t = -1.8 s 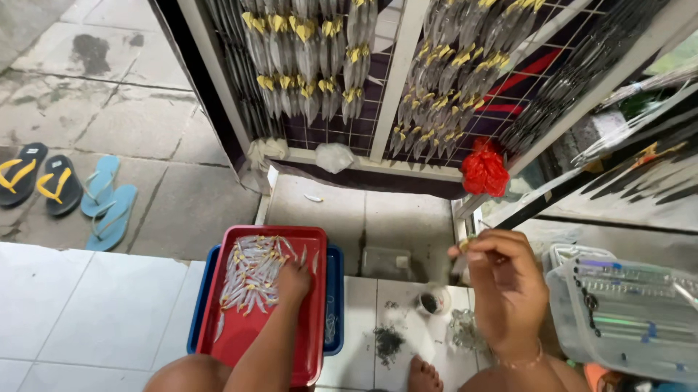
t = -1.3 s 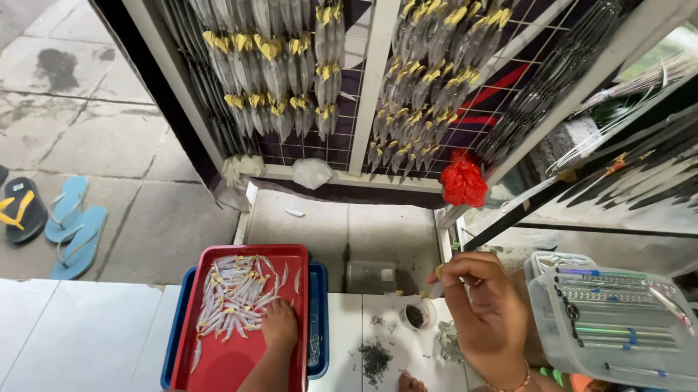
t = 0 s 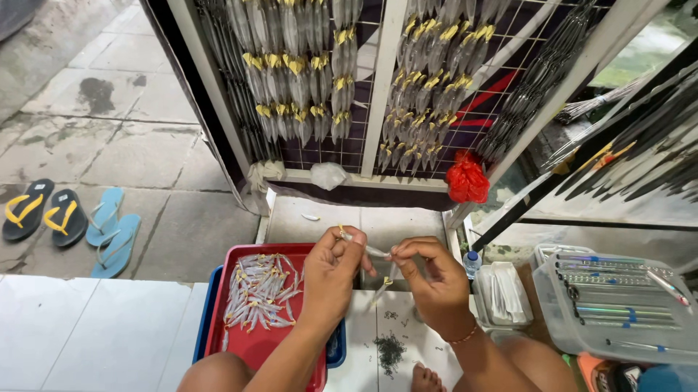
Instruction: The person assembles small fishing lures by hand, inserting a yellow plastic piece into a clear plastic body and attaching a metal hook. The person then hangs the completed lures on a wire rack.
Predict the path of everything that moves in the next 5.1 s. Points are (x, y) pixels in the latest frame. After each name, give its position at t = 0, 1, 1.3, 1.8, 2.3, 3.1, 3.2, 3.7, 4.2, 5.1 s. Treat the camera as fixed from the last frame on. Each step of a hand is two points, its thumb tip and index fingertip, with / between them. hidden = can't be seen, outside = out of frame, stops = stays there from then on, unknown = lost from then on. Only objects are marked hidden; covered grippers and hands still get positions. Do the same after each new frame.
string of clear lures with yellow lips: (386, 280) hidden hidden hidden hidden (389, 265) (390, 265) (402, 260) (437, 247) (419, 264)
clear lure with yellow lip: (362, 245) (339, 229) (332, 225) (333, 222) (354, 230) (387, 249) (389, 249) (418, 249) (451, 236) (421, 255)
left hand: (362, 237)/(365, 242) (357, 235)/(357, 233) (346, 232)/(349, 232) (340, 231)/(347, 229) (360, 236)/(357, 233) (392, 253)/(395, 256) (394, 257)/(395, 256) (315, 255)/(313, 264) (282, 310)/(279, 305) (404, 237)/(407, 225)
right hand: (400, 259)/(399, 256) (409, 339)/(409, 339) (396, 332)/(394, 339) (389, 341)/(395, 345) (380, 229)/(374, 221) (398, 244)/(392, 245) (399, 245)/(394, 246) (431, 246)/(424, 251) (468, 234)/(460, 240) (425, 237)/(425, 247)

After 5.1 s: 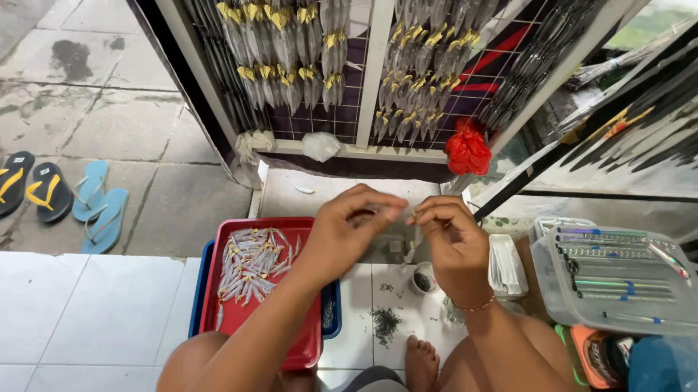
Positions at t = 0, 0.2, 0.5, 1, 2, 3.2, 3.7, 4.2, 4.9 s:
string of clear lures with yellow lips: (414, 242) (401, 244) (387, 248) (370, 231) (327, 191) (393, 216) (391, 215) (396, 208) (373, 199)
clear lure with yellow lip: (417, 232) (406, 241) (390, 251) hidden hidden hidden hidden hidden hidden
clear lure with yellow lip: (380, 211) (383, 230) (380, 235) (349, 210) (327, 185) (394, 208) (390, 206) (396, 200) (379, 188)
left hand: (399, 213)/(402, 200) (392, 231)/(394, 223) (377, 228)/(381, 221) (366, 215)/(369, 211) (330, 197)/(330, 190) (394, 217)/(393, 211) (394, 214)/(387, 196) (395, 211)/(395, 201) (380, 187)/(381, 188)
right hand: (422, 212)/(421, 223) (413, 220)/(417, 229) (386, 233)/(396, 233) (390, 233)/(390, 235) (395, 310)/(402, 313) (410, 210)/(402, 207) (410, 202)/(402, 200) (403, 199)/(409, 194) (403, 189)/(403, 180)

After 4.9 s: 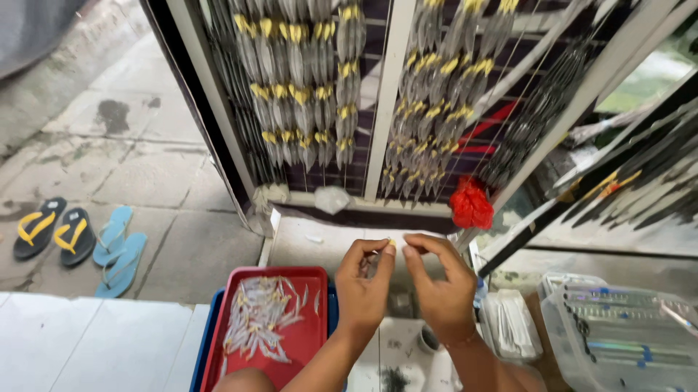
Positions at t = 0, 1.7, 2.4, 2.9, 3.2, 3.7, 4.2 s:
string of clear lures with yellow lips: (382, 256) (358, 29) (349, 65) (345, 65) (344, 69) (331, 75) (342, 72)
clear lure with yellow lip: (387, 246) outside hidden hidden hidden hidden hidden
left hand: (388, 246)/(389, 246) outside (353, 131)/(350, 131) (350, 139)/(338, 134) (347, 139)/(348, 145) (325, 145)/(333, 155) (348, 141)/(346, 151)
right hand: (409, 248)/(409, 239) (373, 286)/(364, 269) (378, 283)/(369, 271) (373, 287)/(365, 276) (371, 289)/(364, 279) stops

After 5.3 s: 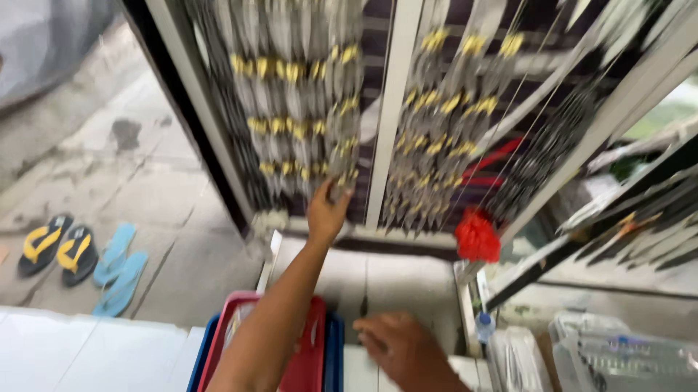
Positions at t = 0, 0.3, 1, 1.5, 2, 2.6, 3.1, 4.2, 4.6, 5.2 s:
string of clear lures with yellow lips: (345, 120) (345, 171) stops
clear lure with yellow lip: hidden hidden hidden hidden hidden (308, 312) (294, 289) (333, 293) (369, 304) (378, 312)
left hand: (349, 191)/(335, 175) (306, 299)/(305, 308) (257, 389)/(248, 356) outside/(292, 376) (278, 382)/(276, 382) (314, 312)/(313, 305) (298, 299)/(312, 286) (334, 303)/(349, 301) (362, 304)/(379, 308) (371, 307)/(383, 317)
right hand: (362, 336)/(356, 325) (380, 350)/(377, 342) (421, 370)/(414, 358) (415, 373)/(410, 358) (419, 374)/(414, 360) outside outside outside (385, 304)/(387, 296) (386, 305)/(383, 309)

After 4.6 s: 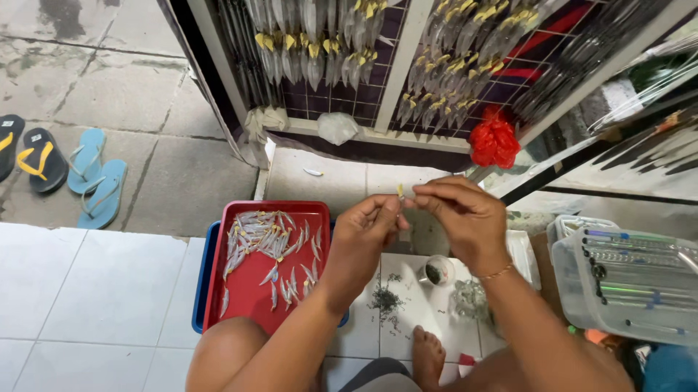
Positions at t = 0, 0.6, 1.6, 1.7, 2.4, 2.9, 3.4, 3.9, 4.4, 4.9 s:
clear lure with yellow lip: (400, 198) (411, 206) (466, 208) (465, 209) (436, 225) (408, 235) hidden hidden hidden hidden
clear lure with yellow lip: hidden hidden (305, 294) (306, 284) (401, 185) (400, 178) (388, 172) (388, 171) (407, 193) (417, 200)
left hand: (394, 198)/(411, 203) (400, 203)/(411, 213) (311, 310)/(306, 308) (312, 296)/(311, 295) (407, 183)/(404, 181) (412, 192)/(404, 180) (403, 190)/(392, 179) (398, 188)/(389, 178) (408, 195)/(408, 192) (412, 203)/(418, 204)
right hand: (417, 199)/(420, 189) (425, 197)/(422, 200) (475, 186)/(465, 182) (472, 186)/(462, 182) (440, 201)/(435, 205) (413, 219)/(422, 208) (391, 327)/(396, 330) (398, 326)/(407, 333) (431, 189)/(434, 182) (429, 199)/(424, 203)

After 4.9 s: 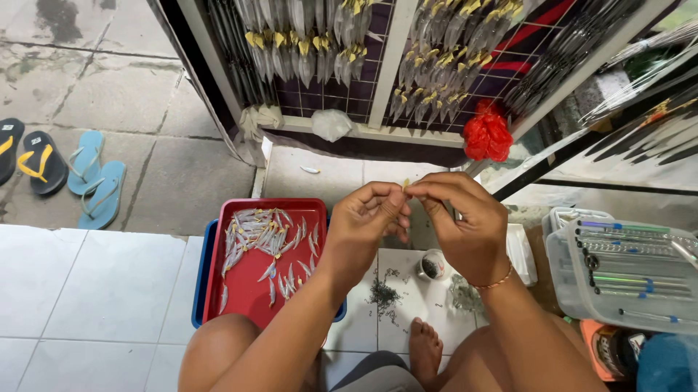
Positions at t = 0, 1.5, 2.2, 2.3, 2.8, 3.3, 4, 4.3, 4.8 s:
clear lure with yellow lip: hidden (424, 228) (397, 231) (394, 230) (383, 239) (343, 201) stops
clear lure with yellow lip: (407, 191) (428, 209) (403, 215) (400, 214) (391, 217) hidden hidden hidden hidden
clear lure with yellow lip: hidden hidden (375, 174) (372, 173) (366, 170) (324, 159) stops
left hand: (402, 194)/(409, 195) (300, 224)/(301, 224) (384, 175)/(384, 160) (380, 174)/(384, 162) (375, 172)/(379, 160) (338, 165)/(338, 154) stops
right hand: (417, 189)/(412, 193) (432, 188)/(426, 188) (412, 196)/(411, 199) (408, 197)/(411, 199) (402, 202)/(411, 193) (383, 299)/(380, 279) (376, 305)/(372, 295) (393, 280)/(386, 279) (385, 299)/(385, 300)

